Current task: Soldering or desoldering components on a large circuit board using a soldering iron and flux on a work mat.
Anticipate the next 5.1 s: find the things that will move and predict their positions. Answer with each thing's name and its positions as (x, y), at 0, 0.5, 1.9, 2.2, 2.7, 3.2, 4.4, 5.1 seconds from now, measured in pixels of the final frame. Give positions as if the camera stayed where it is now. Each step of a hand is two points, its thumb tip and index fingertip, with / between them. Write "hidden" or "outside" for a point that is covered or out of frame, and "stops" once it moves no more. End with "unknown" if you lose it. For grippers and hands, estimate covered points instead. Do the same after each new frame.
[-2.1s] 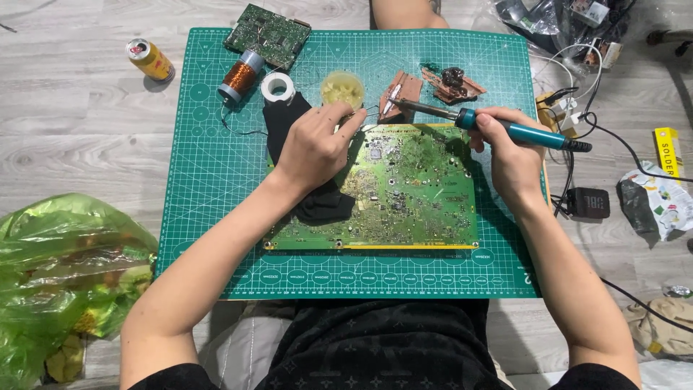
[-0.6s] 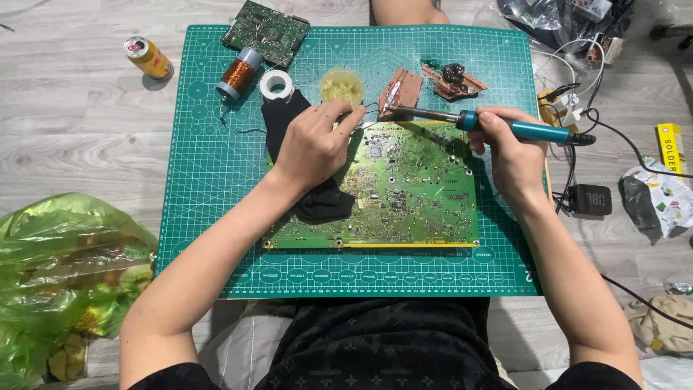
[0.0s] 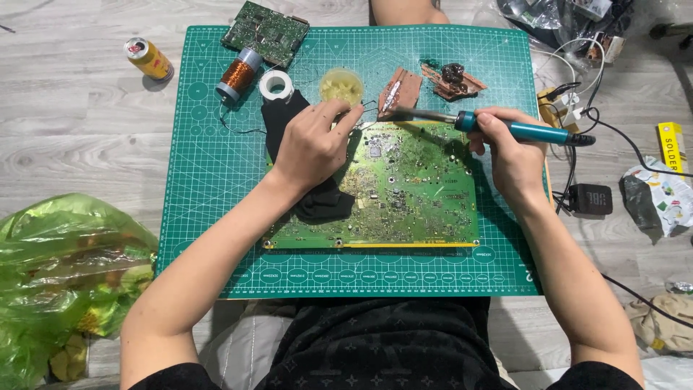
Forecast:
teal-handled soldering iron: (491, 125) (490, 124) (492, 122) (492, 122) (495, 119) (498, 115) stops
right hand: (483, 115)/(479, 111) (483, 114)/(478, 111) (485, 111)/(480, 107) (484, 111)/(480, 106) (488, 109)/(484, 102) (489, 106)/(484, 100) stops

